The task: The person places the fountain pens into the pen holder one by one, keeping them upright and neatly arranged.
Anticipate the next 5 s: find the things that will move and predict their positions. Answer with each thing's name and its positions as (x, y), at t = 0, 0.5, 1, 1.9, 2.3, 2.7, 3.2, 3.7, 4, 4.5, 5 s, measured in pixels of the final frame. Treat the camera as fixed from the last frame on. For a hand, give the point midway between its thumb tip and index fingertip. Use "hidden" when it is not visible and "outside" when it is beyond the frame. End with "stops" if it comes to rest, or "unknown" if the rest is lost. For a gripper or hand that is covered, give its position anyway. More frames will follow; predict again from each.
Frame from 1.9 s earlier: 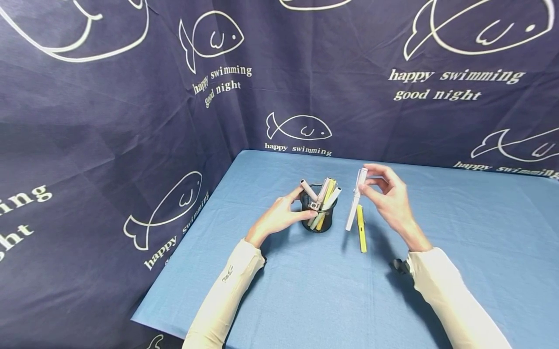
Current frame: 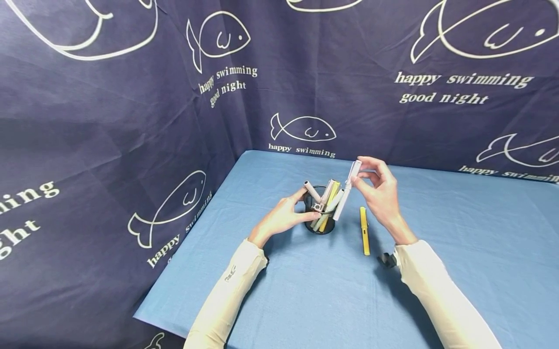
pale lavender fountain pen: (348, 190) (347, 187) (347, 185) (344, 184) (340, 190) (339, 191) (329, 208) stops
right hand: (362, 169) (364, 165) (364, 163) (363, 165) (359, 168) (355, 170) (367, 173) (379, 178) (382, 180) (387, 186) (386, 194)

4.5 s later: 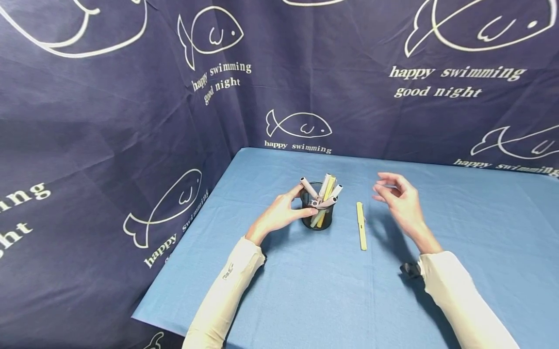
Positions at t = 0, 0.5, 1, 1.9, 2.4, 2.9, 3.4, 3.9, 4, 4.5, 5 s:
right hand: (382, 181) (381, 189) (381, 195) (378, 199) (373, 203) (371, 205) (367, 205) (365, 209) stops

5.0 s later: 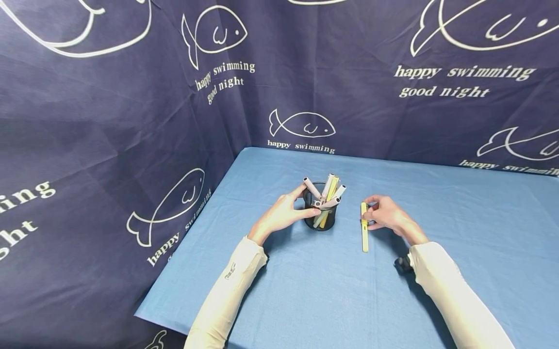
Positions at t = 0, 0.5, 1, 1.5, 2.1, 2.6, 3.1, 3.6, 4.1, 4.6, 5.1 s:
yellow fountain pen: (364, 227) (366, 225) (368, 217) (370, 209) (371, 201) (368, 198) (362, 194) (354, 191) (348, 184) (343, 179) (342, 176)
right hand: (369, 212) (371, 207) (376, 199) (377, 191) (381, 183) (380, 178) (372, 174) (364, 170) (360, 165) (356, 161) (358, 158)

